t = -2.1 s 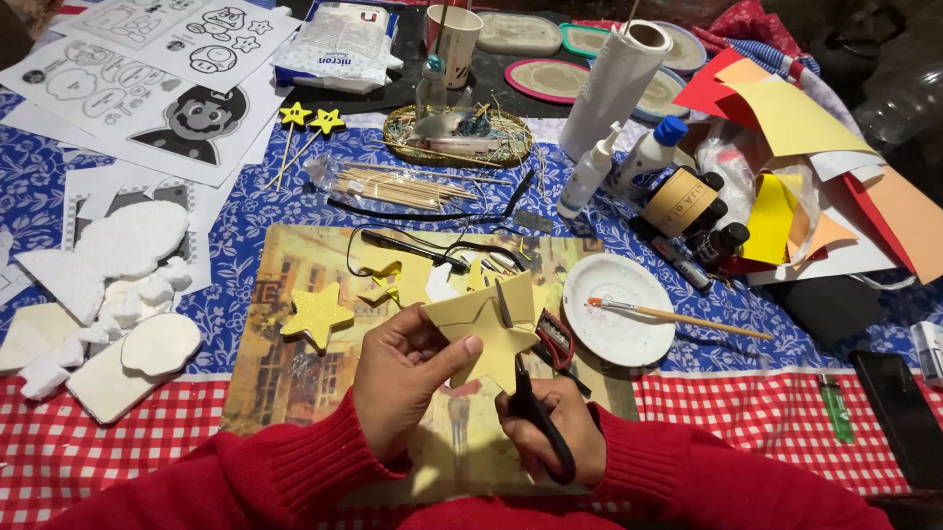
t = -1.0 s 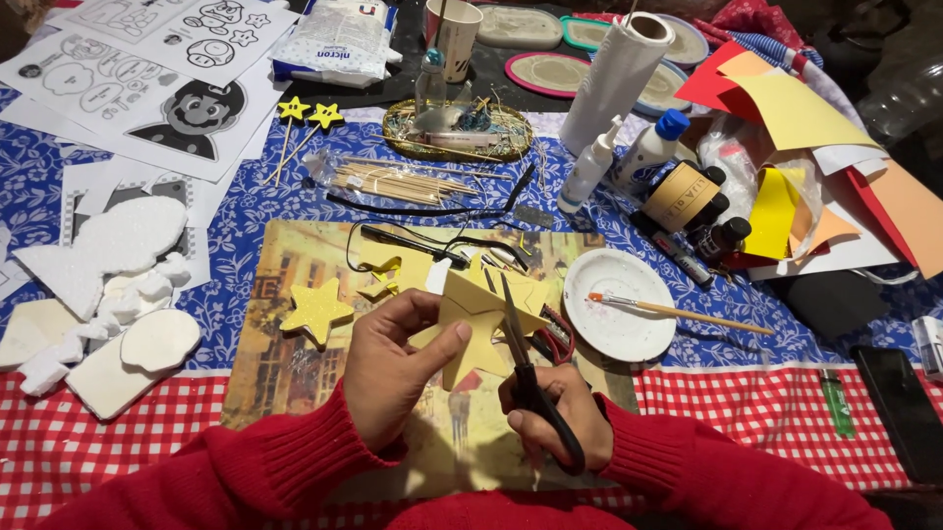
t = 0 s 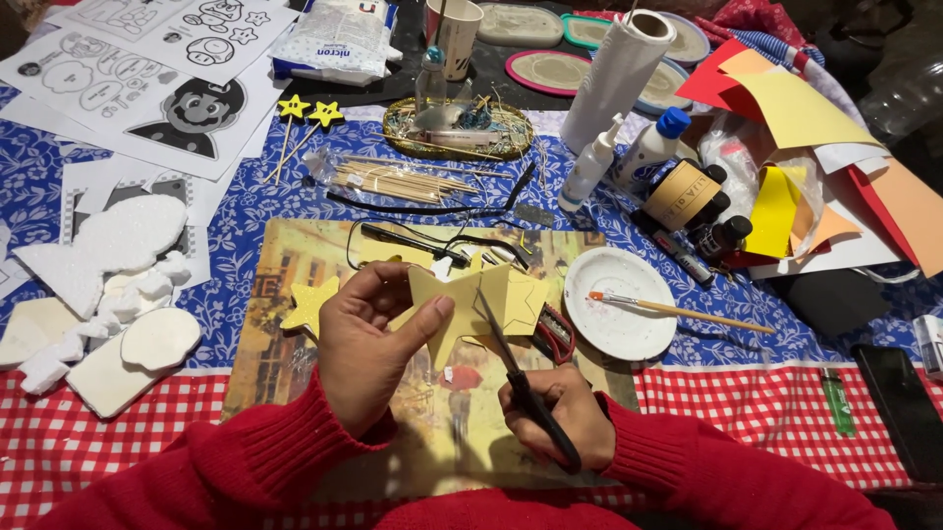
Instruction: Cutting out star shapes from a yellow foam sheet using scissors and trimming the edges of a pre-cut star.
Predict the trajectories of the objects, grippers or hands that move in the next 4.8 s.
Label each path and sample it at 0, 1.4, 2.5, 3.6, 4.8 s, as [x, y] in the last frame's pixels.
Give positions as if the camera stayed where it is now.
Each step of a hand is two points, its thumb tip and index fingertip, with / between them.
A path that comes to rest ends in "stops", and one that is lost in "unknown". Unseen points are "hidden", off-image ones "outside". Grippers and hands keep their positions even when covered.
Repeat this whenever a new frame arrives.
thin pale yellow star cutout: [449, 312] [470, 323] [481, 338] [475, 345] [469, 358]
left hand: [442, 305]/[425, 274] [457, 317]/[452, 303] [468, 331]/[465, 320] [469, 337]/[466, 322] [480, 351]/[478, 338]
right hand: [514, 423]/[510, 415] [512, 426]/[511, 420] [505, 423]/[501, 425] [507, 405]/[506, 410] [507, 412]/[502, 397]

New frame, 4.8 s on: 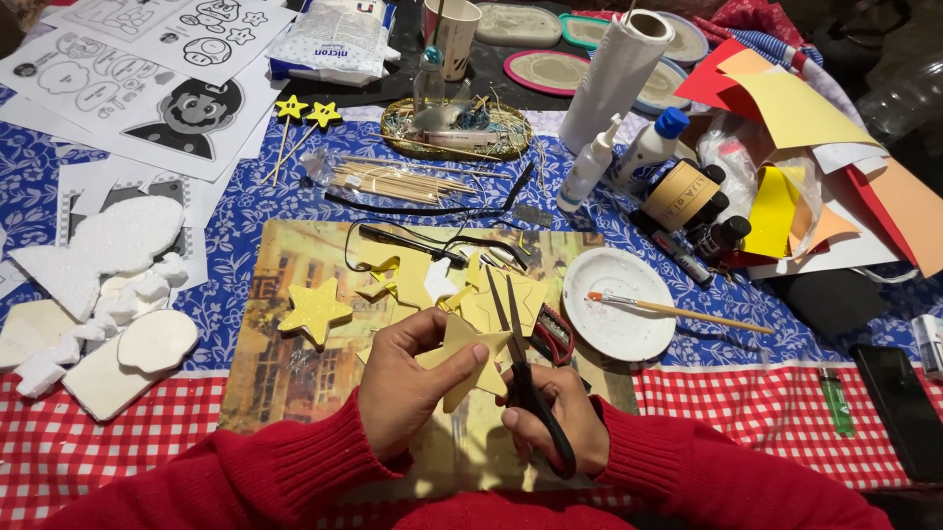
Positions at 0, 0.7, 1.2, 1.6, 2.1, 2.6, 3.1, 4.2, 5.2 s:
thin pale yellow star cutout: [469, 358] [460, 349] [446, 321] [453, 325] [464, 345] [470, 352] [470, 351] [453, 301] [483, 349]
left hand: [480, 351]/[478, 337] [476, 345]/[473, 330] [464, 328]/[458, 309] [462, 324]/[468, 311] [477, 345]/[488, 329] [481, 352]/[489, 337] [481, 352]/[490, 335] [460, 315]/[462, 298] [484, 356]/[488, 339]
right hand: [507, 412]/[502, 397] [505, 414]/[507, 409] [504, 414]/[508, 413] [513, 403]/[513, 395] [509, 407]/[508, 395] [510, 403]/[504, 385] [507, 400]/[502, 386] [509, 401]/[512, 396] [514, 402]/[494, 373]

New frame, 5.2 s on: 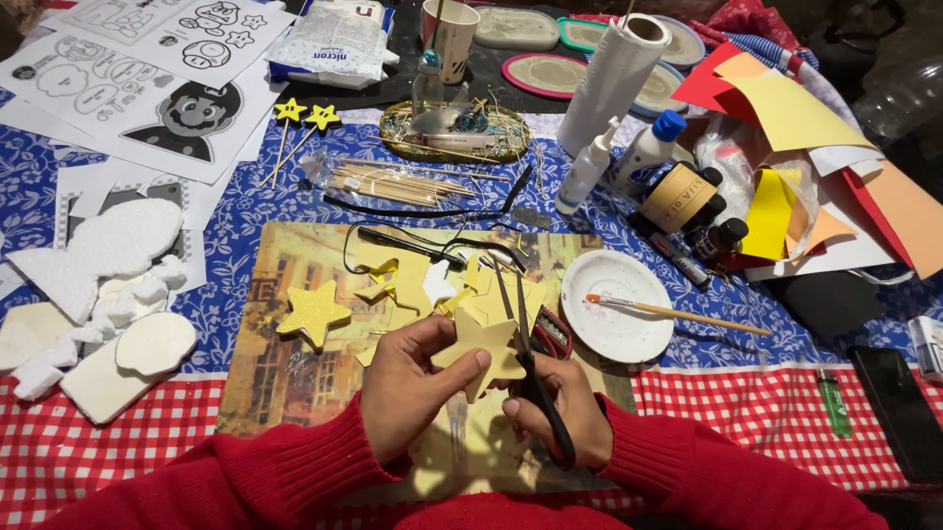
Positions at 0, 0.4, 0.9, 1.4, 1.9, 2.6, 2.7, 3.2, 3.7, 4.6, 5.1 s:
thin pale yellow star cutout: [480, 350] [484, 352] [475, 339] [465, 315] [456, 308] [470, 323] [478, 329] [495, 350] [480, 336] [462, 320] [477, 347]
left hand: [481, 357]/[485, 340] [487, 361]/[490, 344] [475, 347]/[475, 330] [459, 321]/[462, 308] [453, 310]/[458, 297] [458, 317]/[465, 308] [464, 328]/[468, 320] [483, 348]/[483, 351] [472, 334]/[476, 324] [459, 321]/[459, 300] [474, 346]/[474, 323]
right hand: [511, 403]/[492, 374] [512, 401]/[493, 369] [508, 393]/[499, 369] [502, 401]/[508, 396] [503, 407]/[506, 399] [511, 397]/[511, 388] [512, 396]/[510, 385] [515, 394]/[500, 373] [510, 390]/[513, 387] [507, 397]/[512, 392] [508, 399]/[495, 374]

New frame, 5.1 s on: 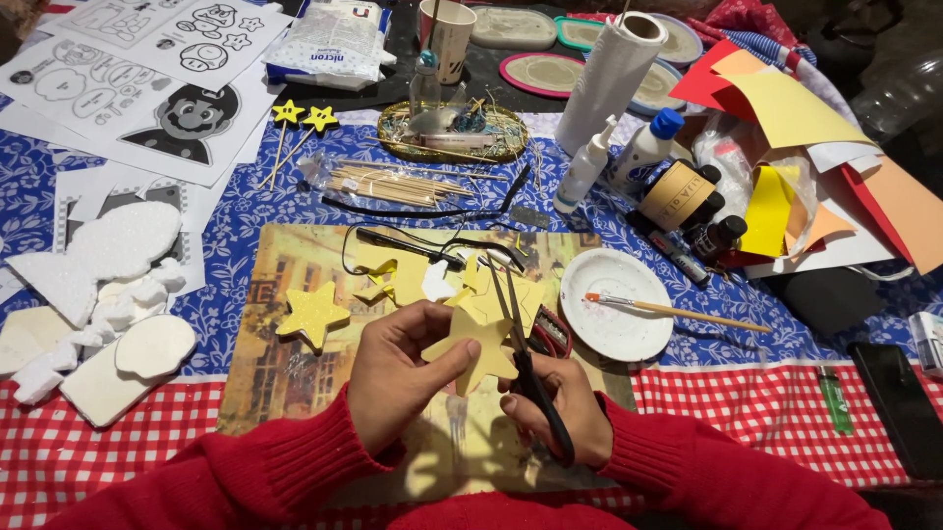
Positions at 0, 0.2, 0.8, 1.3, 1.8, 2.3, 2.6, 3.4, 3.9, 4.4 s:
thin pale yellow star cutout: [476, 347] [475, 347] [480, 355] [483, 355] [462, 326] [465, 340] [481, 358] [478, 354] [483, 360] [453, 323]
left hand: [472, 347]/[473, 324] [471, 347]/[469, 325] [476, 352]/[474, 333] [478, 353]/[476, 334] [465, 328]/[455, 302] [464, 328]/[467, 315] [477, 346]/[479, 334] [479, 341]/[482, 329] [481, 347]/[479, 340] [463, 321]/[459, 309]
right hand: [507, 400]/[494, 375] [509, 405]/[501, 388] [509, 403]/[493, 381] [507, 399]/[495, 380] [503, 398]/[509, 396] [506, 401]/[508, 390] [507, 404]/[491, 367] [504, 399]/[506, 394] [502, 398]/[498, 391] [503, 405]/[507, 401]

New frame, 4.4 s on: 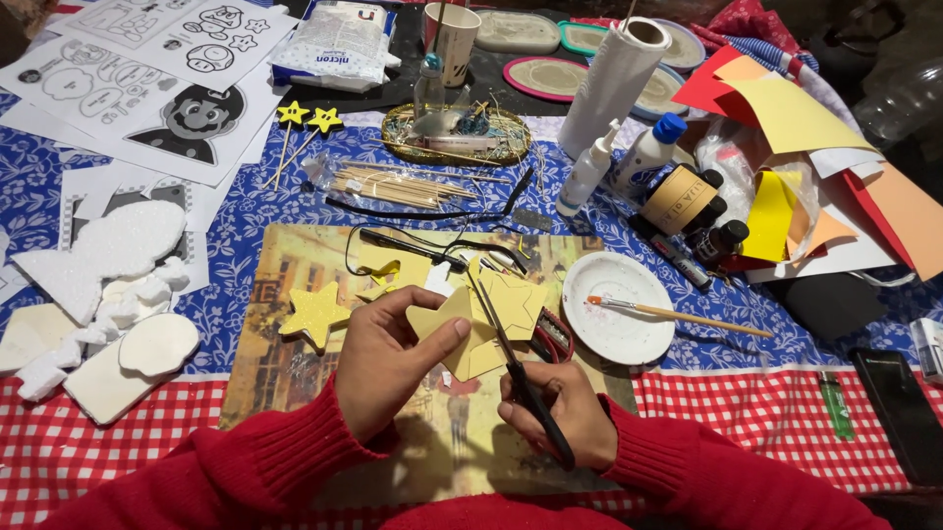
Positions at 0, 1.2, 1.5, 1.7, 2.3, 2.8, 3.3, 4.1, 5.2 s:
black-handled scissors: [514, 371] [519, 370] [525, 364] [552, 342] [472, 276] [424, 279] [485, 221] [534, 250] [546, 259]
thin pale yellow star cutout: [452, 327] [477, 363] [466, 340] [410, 286] [315, 257] [304, 307] [371, 319] [485, 310] [461, 297]
white foam star piece: [439, 278] [439, 278] [439, 278] [439, 278] [439, 278] [447, 262] [454, 248] [471, 282] hidden
left hand: [463, 325]/[459, 313] [477, 358]/[465, 343] [464, 337]/[460, 325] [429, 291]/[417, 273] [320, 261]/[302, 251] [282, 332]/[275, 319] [335, 337]/[346, 322] [443, 341]/[455, 305] [436, 325]/[432, 301]
right hand: [502, 409]/[506, 405] [500, 410]/[493, 392] [507, 399]/[503, 381] [524, 366]/[520, 352] [461, 307]/[476, 265] [442, 294]/[462, 267] [486, 251]/[505, 218] [511, 300]/[514, 267] [510, 301]/[532, 270]

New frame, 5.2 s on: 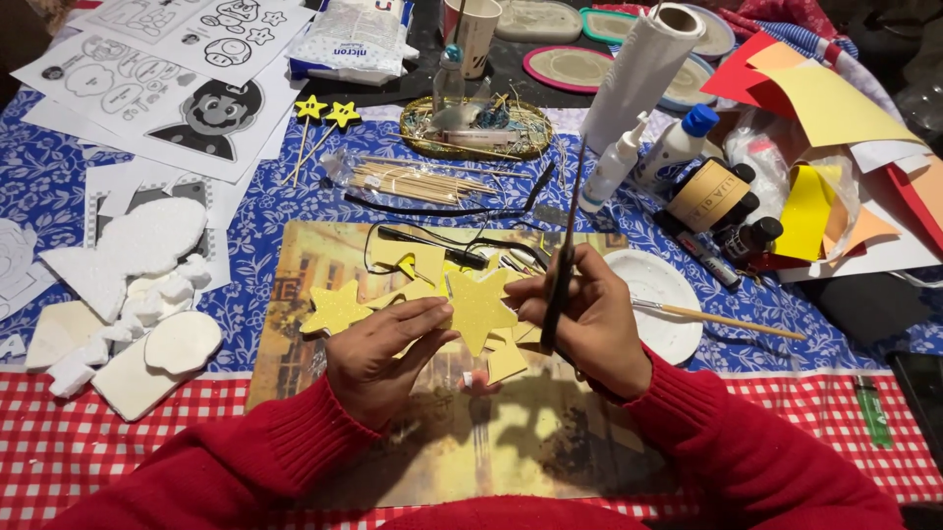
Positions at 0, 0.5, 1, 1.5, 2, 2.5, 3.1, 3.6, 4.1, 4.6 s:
black-handled scissors: [564, 265] [568, 309] [561, 315] [551, 307] [533, 312] [577, 263] [566, 249] [553, 255] [580, 257] [523, 327]
thin pale yellow star cutout: [476, 306] [474, 307] [475, 307] [470, 304] [446, 309] [372, 287] [344, 308] [321, 311] stops
yellow sheet with traced star outline: [523, 317] [523, 317] [523, 317] [523, 317] [523, 317] [523, 317] [523, 317] [536, 290] [481, 289] [455, 275]
left hand: [450, 333]/[445, 308] [450, 339]/[444, 309] [449, 343]/[448, 312] [387, 275]/[383, 278] [432, 314]/[431, 288] [360, 285]/[359, 266] [331, 306]/[319, 287] [448, 328]/[435, 308] [466, 289]/[471, 266] [447, 275]/[449, 240]
right hand: [526, 308]/[549, 276] [518, 336]/[551, 299] [520, 328]/[546, 300] [518, 326]/[541, 294] [514, 330]/[524, 297] [550, 278]/[571, 250] [554, 266]/[576, 249] [576, 282]/[576, 248] [548, 296]/[559, 258] [534, 383]/[484, 328]

